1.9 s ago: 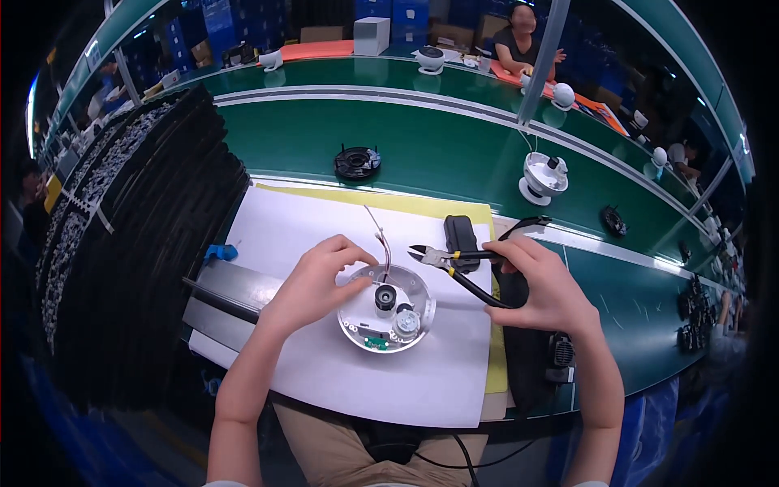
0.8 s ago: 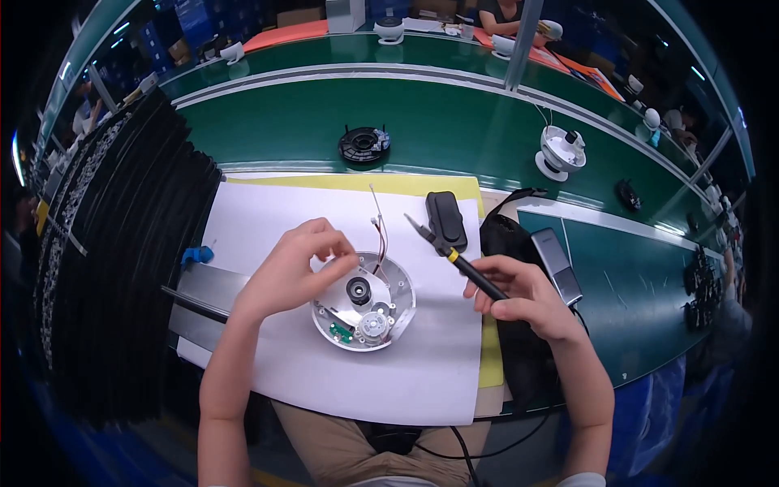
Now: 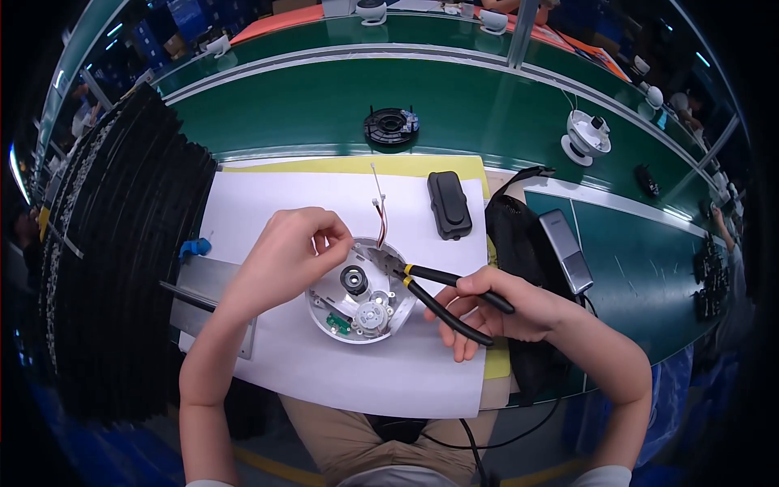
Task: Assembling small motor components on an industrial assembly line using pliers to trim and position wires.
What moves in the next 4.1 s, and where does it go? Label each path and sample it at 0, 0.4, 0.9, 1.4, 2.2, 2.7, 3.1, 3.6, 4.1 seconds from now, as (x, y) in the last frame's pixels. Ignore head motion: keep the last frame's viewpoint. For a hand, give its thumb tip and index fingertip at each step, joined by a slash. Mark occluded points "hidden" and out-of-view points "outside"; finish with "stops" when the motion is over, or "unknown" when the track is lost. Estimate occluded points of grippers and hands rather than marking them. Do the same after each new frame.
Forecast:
black and yellow cutting pliers: (416, 276) (413, 272) (407, 268) (408, 271) (446, 313) (444, 307) (415, 325) (422, 323) (437, 318)
white round motor housing with wires: (359, 292) (360, 291) (361, 290) (363, 290) (345, 273) (345, 273) (354, 268) (373, 94) (520, 123)
left hand: (347, 243)/(340, 246) (347, 245)/(340, 247) (346, 249)/(341, 247) (347, 251)/(342, 250) (356, 379)/(354, 366) (311, 322)/(320, 300) (317, 258)/(337, 249) (346, 96)/(353, 98) (319, 109)/(338, 122)
right hand: (461, 283)/(432, 319) (458, 276)/(426, 316) (454, 266)/(420, 311) (452, 272)/(420, 309) (476, 369)/(429, 331) (446, 361)/(431, 322) (423, 375)/(422, 334) (427, 374)/(426, 333) (443, 372)/(435, 331)

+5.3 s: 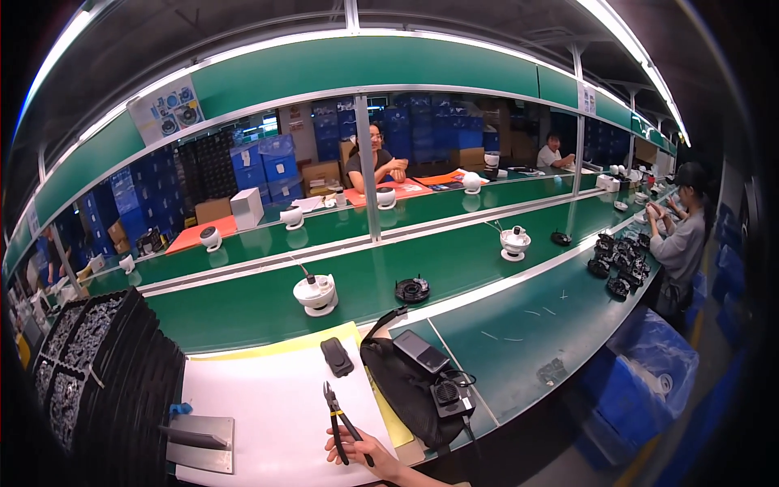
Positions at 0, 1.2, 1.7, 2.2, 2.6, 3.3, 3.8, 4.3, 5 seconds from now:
black and yellow cutting pliers: (337, 415) (338, 412) (318, 315) (304, 402) (300, 396) (305, 386) (312, 356) (289, 357) (274, 353)
left hand: outside (346, 486)/outside (336, 480)/outside (337, 485)/outside outside (278, 461)/(278, 455) (302, 361)/(324, 370) (298, 362)/(311, 369) (272, 369)/(277, 373)
right hand: (353, 442)/(329, 431) (354, 434)/(331, 431) (334, 366)/(302, 337) (312, 424)/(323, 390) (304, 399)/(306, 370) (312, 405)/(324, 375) (309, 357)/(310, 357) (303, 361)/(303, 354) (297, 350)/(287, 351)

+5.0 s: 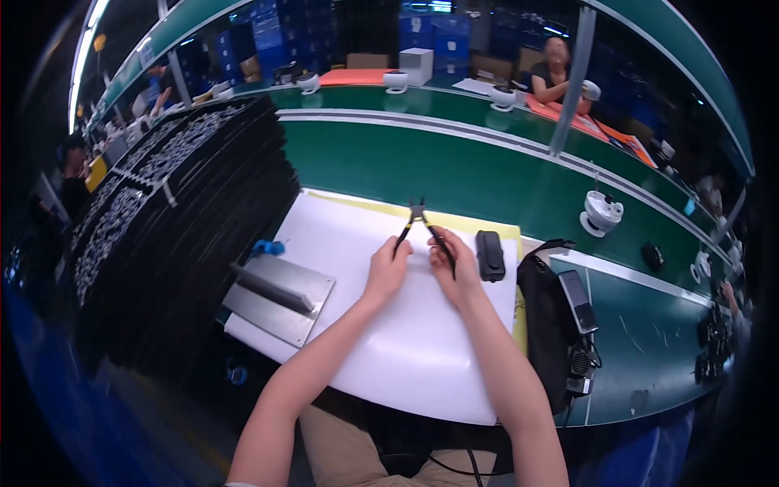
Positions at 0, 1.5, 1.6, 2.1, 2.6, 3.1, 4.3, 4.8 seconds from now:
black and yellow cutting pliers: (417, 226) (400, 231) (392, 227) (377, 231) (375, 239) (371, 240) (419, 238) (429, 239)
left hand: (408, 244)/(408, 250) (393, 238)/(419, 250) (380, 234)/(409, 248) (375, 234)/(392, 233) (374, 238)/(392, 241) (363, 228)/(382, 243) outside/(75, 402) unknown
right hand: (448, 234)/(433, 231) (422, 251)/(418, 244) (415, 252)/(414, 245) (392, 261)/(401, 243) (392, 261)/(394, 260) (387, 270)/(382, 257) (421, 264)/(411, 265) (427, 270)/(422, 266)

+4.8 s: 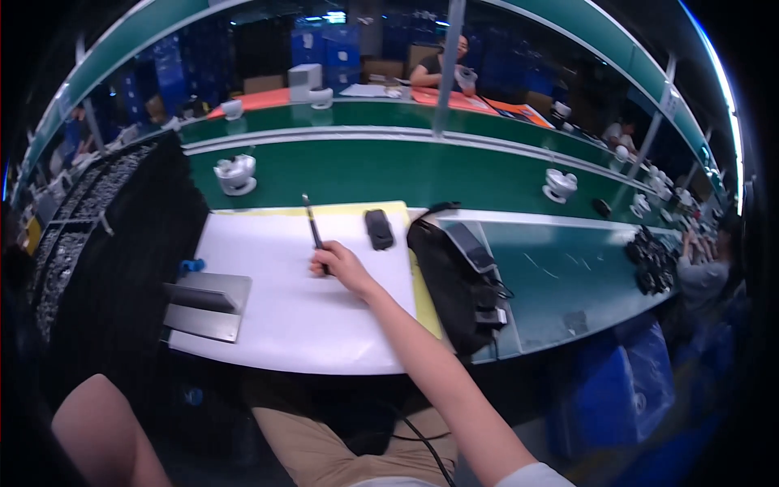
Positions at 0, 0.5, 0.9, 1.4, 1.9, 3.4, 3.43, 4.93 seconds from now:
black and yellow cutting pliers: (313, 226) (322, 225) (318, 226) (326, 221) (342, 212) (368, 264) (370, 264) (360, 234)
white round motor housing with wires: (236, 174) (236, 174) (236, 174) (258, 157) (274, 163) (343, 201) (346, 201) (268, 224)
right hand: (316, 252)/(313, 252) (327, 223)/(309, 238) (321, 226)/(308, 244) (326, 226)/(313, 240) (340, 217)/(329, 224) (370, 308)/(368, 282) (371, 308)/(370, 282) (367, 252)/(355, 256)

